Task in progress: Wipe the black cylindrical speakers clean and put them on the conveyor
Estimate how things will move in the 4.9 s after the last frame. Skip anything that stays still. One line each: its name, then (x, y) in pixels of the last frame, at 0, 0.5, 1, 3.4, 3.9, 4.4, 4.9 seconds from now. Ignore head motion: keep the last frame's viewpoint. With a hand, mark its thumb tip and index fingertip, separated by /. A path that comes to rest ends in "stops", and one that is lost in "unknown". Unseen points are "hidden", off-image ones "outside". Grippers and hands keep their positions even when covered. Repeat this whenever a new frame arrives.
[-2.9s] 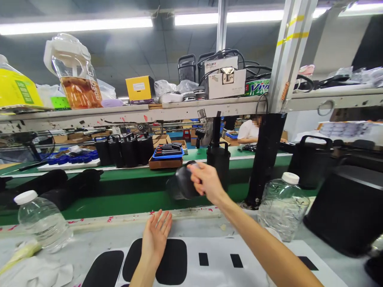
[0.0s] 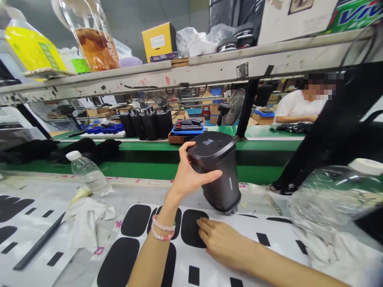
black cylindrical speaker: (217, 172) (216, 168) (215, 165) (280, 202) (281, 208) (275, 200) (273, 199)
black rounded adhesive pad: (193, 227) (193, 227) (192, 224) hidden outside outside outside
left hand: (220, 172)/(196, 144) (222, 160)/(198, 136) (219, 161)/(198, 137) (253, 220)/(262, 155) (260, 232)/(267, 157) (257, 224)/(262, 154) (260, 226)/(265, 155)
right hand: (204, 240)/(200, 234) (205, 246)/(203, 238) (203, 240)/(205, 243) unknown

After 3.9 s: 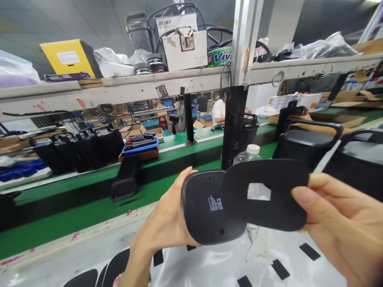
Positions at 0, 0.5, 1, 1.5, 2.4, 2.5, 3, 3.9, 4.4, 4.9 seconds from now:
black cylindrical speaker: (209, 207) (205, 202) (204, 201) (214, 203) stops
black rounded adhesive pad: (266, 194) (276, 203) (256, 204) (227, 201) (220, 201) stops
right hand: (286, 191)/(284, 185) (290, 186)/(303, 180) (267, 187)/(276, 183) (237, 192)/(250, 189) (233, 185)/(244, 188) (233, 182)/(243, 187) (233, 184)/(244, 187) (229, 181)/(240, 189) (229, 182)/(239, 189) (229, 185)/(239, 191)

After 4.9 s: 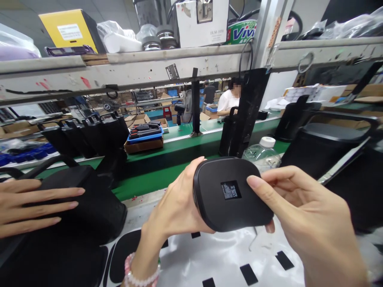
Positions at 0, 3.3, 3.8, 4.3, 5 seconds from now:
black cylindrical speaker: (227, 195) (196, 210) (196, 209) (196, 208) (202, 213)
white wiping cloth: (262, 239) (262, 207) (160, 204) (246, 182) (242, 185)
left hand: (218, 229)/(207, 157) (144, 204)/(167, 202) unknown
right hand: (248, 177)/(257, 184) (261, 202)/(258, 195) (160, 218)/(148, 203) (247, 175)/(247, 185) (244, 182)/(246, 192)

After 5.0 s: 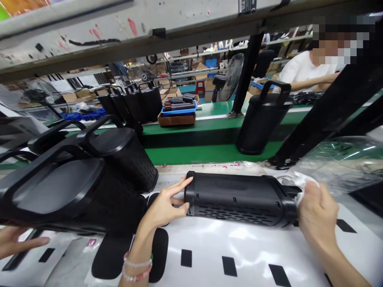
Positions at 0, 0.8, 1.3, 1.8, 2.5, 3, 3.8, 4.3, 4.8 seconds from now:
black cylindrical speaker: (236, 199) (235, 199) (242, 200) (237, 199) (231, 199) (231, 196) (238, 199) (246, 202) (248, 201)
white wiping cloth: (301, 185) (303, 205) (199, 195) (317, 230) (282, 188) (263, 182) (291, 186) (330, 213) (214, 207)
left hand: (189, 205)/(192, 177) (199, 216)/(186, 174) (203, 218)/(188, 174) (191, 192)/(190, 178) (199, 217)/(185, 171) (201, 216)/(186, 171) (209, 226)/(191, 172) (204, 222)/(190, 173) (205, 219)/(191, 174)
right hand: (308, 183)/(304, 195) (305, 182)/(292, 180) (209, 209)/(192, 190) (315, 187)/(314, 206) (290, 196)/(283, 177) (237, 185)/(229, 172) (295, 189)/(290, 177) (344, 216)/(330, 219) (191, 218)/(184, 197)

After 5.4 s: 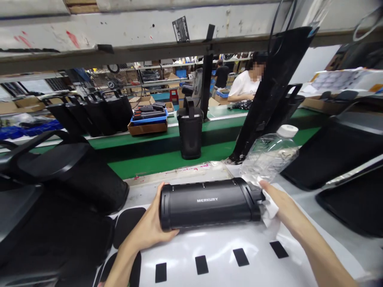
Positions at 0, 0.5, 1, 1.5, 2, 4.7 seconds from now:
black cylindrical speaker: (209, 205) (220, 219) (233, 200) (242, 206) (224, 198) (233, 205)
white wiping cloth: (269, 207) (276, 233) (288, 186) (302, 171) hidden (299, 126)
left hand: (174, 227)/(162, 181) outside/(154, 185) (203, 243)/(161, 189) (211, 252)/(172, 188) (173, 219)/(155, 189) (254, 233)/(212, 179)
right hand: (261, 183)/(258, 193) (254, 197)/(263, 206) (284, 182)/(283, 179) (292, 171)/(285, 176) unknown

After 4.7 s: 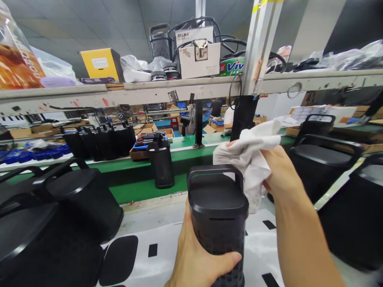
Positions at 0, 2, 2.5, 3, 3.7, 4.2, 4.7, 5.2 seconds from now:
black cylindrical speaker: (218, 227) hidden hidden (161, 164) (161, 164) (161, 164) (161, 164) hidden
black cylindrical speaker: (162, 164) (162, 164) (168, 180) (174, 194) (146, 181) (145, 182) (145, 186) (144, 198)
white wiping cloth: (250, 158) hidden hidden hidden (207, 223) stops
white backing sheet with black pads: (174, 259) (174, 259) (174, 259) (174, 259) (174, 259) (199, 260) (218, 260) (218, 268)
left hand: (232, 251)/(198, 201) (172, 207)/(177, 201) (151, 195)/(162, 196) (97, 192)/(123, 172) (149, 168)/(116, 157) (147, 168)/(114, 157) (148, 177)/(112, 159) (150, 184)/(120, 162)

